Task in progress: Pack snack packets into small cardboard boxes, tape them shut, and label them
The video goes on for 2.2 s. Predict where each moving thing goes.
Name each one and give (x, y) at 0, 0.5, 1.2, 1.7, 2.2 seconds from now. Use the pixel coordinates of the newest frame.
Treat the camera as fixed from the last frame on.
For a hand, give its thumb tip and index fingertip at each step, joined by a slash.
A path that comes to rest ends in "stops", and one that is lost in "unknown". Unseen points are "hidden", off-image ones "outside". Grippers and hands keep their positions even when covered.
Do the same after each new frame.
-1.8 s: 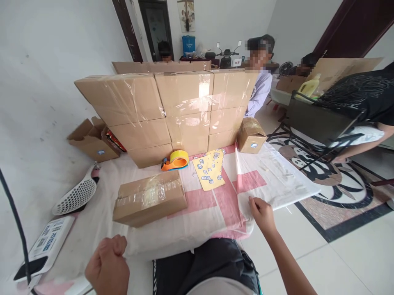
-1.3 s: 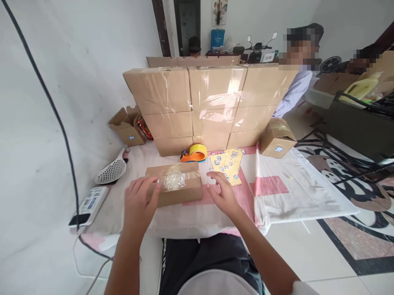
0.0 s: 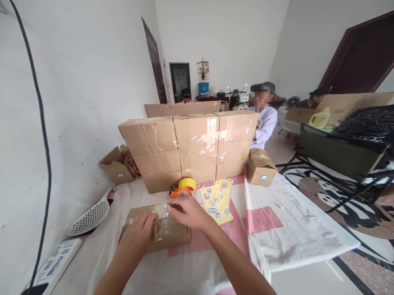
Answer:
left hand: (153, 220)/(156, 218) (154, 219)/(155, 218) (148, 219)/(156, 213) (151, 236)/(158, 231) outside
right hand: (169, 212)/(169, 214) (160, 218)/(159, 223) (160, 215)/(155, 224) (161, 213)/(163, 219) unknown

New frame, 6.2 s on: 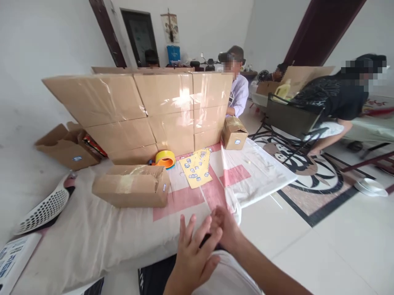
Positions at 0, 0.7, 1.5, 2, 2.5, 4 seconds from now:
long brown cardboard box: (132, 186) (132, 186) (132, 186) (132, 186) (132, 186) (142, 189)
left hand: (216, 255)/(219, 230) (176, 241)/(183, 221) (166, 251)/(175, 236) (160, 255)/(169, 242) (103, 245)/(115, 245) (134, 198)/(140, 191)
right hand: (217, 203)/(215, 214) (244, 153)/(246, 151) (225, 147)/(226, 147) (215, 139)/(217, 138) (236, 159)/(233, 159) (157, 157)/(156, 159)

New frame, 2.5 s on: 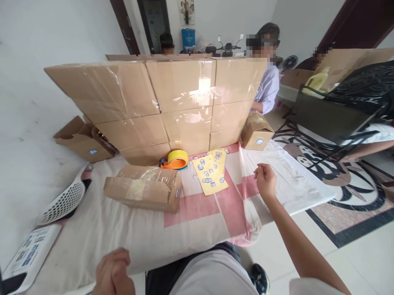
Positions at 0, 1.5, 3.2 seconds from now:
long brown cardboard box: (143, 188) (154, 192) (158, 200)
used strip of clear tape: (137, 188) (137, 188) (145, 199)
left hand: (113, 257)/(125, 256) (145, 206)/(151, 199) (118, 182)/(114, 193)
right hand: (261, 168)/(256, 166) (171, 157)/(169, 159) (169, 192)/(165, 171)

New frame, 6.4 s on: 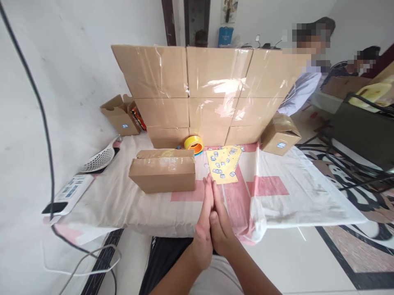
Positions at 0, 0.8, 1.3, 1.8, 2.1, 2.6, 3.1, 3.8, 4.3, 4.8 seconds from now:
long brown cardboard box: (163, 171) (163, 171) (163, 171) (163, 171) (163, 171) (168, 171) (170, 168) (168, 158) (163, 158) (163, 158)
used strip of yellowish clear tape: hidden hidden hidden (166, 162) (166, 162) (173, 158) (172, 157) (130, 145) (183, 202) hidden
right hand: (209, 210)/(210, 183) (272, 145)/(272, 147) (266, 137)/(264, 138) (249, 147)/(254, 156) (192, 151)/(189, 146) (184, 158)/(180, 155) (185, 154)/(181, 154) (185, 145)/(180, 140) (181, 190)/(176, 179) unknown

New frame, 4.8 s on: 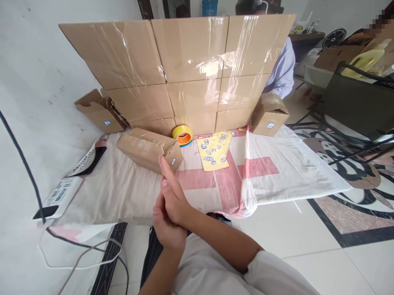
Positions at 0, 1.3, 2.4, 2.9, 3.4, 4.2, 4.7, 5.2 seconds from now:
orange and blue tape dispenser with yellow roll: (182, 135) (182, 135) (182, 135) (182, 135) (182, 135) (182, 135) (178, 131) (190, 111)

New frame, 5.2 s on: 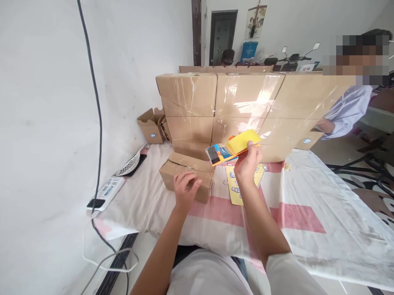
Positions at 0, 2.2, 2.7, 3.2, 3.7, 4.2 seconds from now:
orange and blue tape dispenser with yellow roll: (234, 147) hidden (232, 154) (215, 161) (212, 173) (212, 173)
fresh strip of clear tape: hidden (240, 195) (225, 185) (211, 191) (199, 198) (209, 148)
left hand: (198, 177)/(196, 178) (244, 202)/(247, 209) (228, 195)/(227, 197) (218, 202)/(217, 203) (204, 205)/(206, 204) (177, 207)/(178, 208)

